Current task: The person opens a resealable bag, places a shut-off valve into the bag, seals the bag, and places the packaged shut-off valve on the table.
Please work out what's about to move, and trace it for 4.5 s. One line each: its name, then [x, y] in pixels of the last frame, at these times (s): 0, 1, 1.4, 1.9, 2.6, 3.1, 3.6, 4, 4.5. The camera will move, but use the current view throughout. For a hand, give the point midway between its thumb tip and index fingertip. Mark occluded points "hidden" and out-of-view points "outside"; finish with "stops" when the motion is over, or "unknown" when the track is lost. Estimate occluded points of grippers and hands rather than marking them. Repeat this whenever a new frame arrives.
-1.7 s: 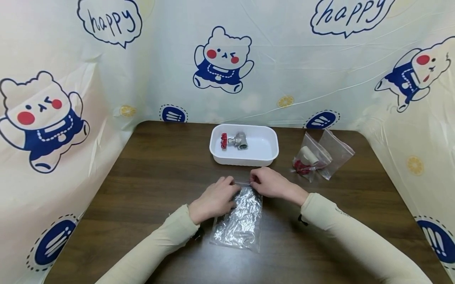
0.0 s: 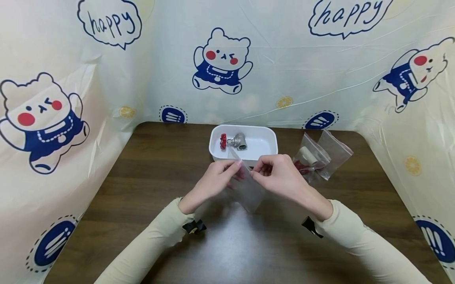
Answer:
clear resealable plastic bag: [245, 183] [238, 196] stops
left hand: [237, 168] [237, 172] [236, 174] [237, 174] [240, 179] [238, 179] stops
right hand: [247, 176] [235, 175] [237, 176] [239, 175] [241, 179] [240, 179] stops

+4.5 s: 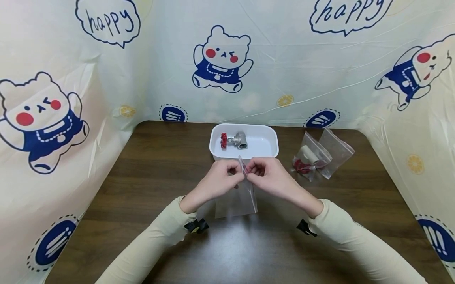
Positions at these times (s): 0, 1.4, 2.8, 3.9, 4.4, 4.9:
left hand: [234, 178] [229, 173] [240, 184] [243, 187] [235, 182] [230, 181]
right hand: [240, 175] [247, 174] [247, 167] [250, 188] [258, 185] [265, 183]

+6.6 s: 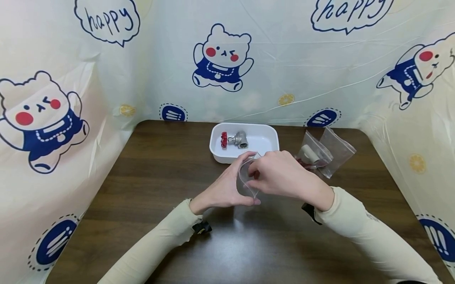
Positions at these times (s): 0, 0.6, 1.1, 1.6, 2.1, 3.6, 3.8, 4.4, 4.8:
clear resealable plastic bag: [246, 187] [242, 186] [242, 185] [245, 183] [243, 185] [237, 181] stops
left hand: [251, 177] [248, 173] [245, 171] [241, 180] [238, 177] [236, 170] stops
right hand: [241, 183] [234, 182] [243, 184] [247, 174] [240, 183] [253, 130] [252, 126] [243, 129] [238, 133]

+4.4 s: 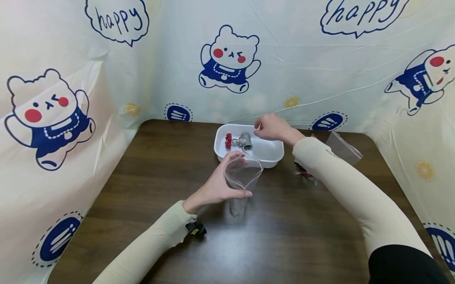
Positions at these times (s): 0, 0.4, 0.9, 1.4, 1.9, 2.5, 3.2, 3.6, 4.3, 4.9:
metal shut-off valve with red handwheel: [239, 141] [239, 141] [238, 141] [242, 145] [243, 146] [244, 147] [246, 145] [249, 145] [255, 140] [258, 137]
right hand: [249, 131] [243, 134] [238, 140] [242, 144] [244, 146] [245, 149] [245, 145] [246, 143] [250, 136] [252, 129]

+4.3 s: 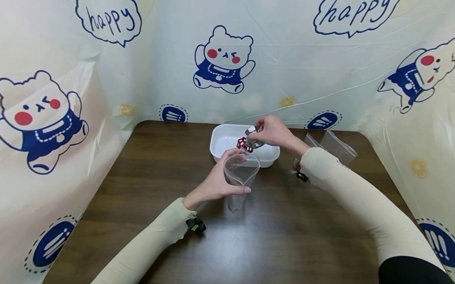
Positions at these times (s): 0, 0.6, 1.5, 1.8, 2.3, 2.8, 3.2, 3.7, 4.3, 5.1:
metal shut-off valve with red handwheel: [250, 140] [252, 136] [259, 131] [259, 136] [256, 150] [253, 160] [250, 162] [248, 164] [246, 167] [246, 172]
right hand: [246, 136] [247, 129] [254, 120] [254, 125] [251, 138] [244, 149] [241, 154] [241, 156] [241, 159] [239, 163]

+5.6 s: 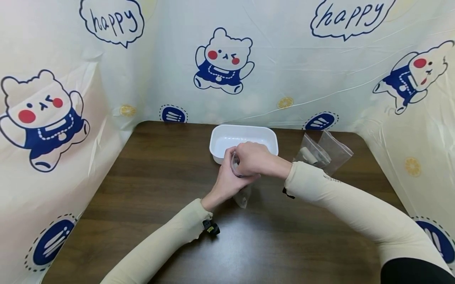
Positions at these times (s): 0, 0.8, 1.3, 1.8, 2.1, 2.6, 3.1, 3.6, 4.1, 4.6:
metal shut-off valve with red handwheel: hidden hidden hidden [236, 188] [236, 188] [237, 189] [241, 190] [245, 191] [244, 193] [243, 194]
left hand: [243, 161] [239, 164] [238, 165] [233, 162] [224, 154] [221, 157] [221, 167] stops
right hand: [235, 165] [231, 170] [230, 170] [229, 161] [236, 183] [246, 182] [264, 174] [262, 164] [224, 168] [222, 169]

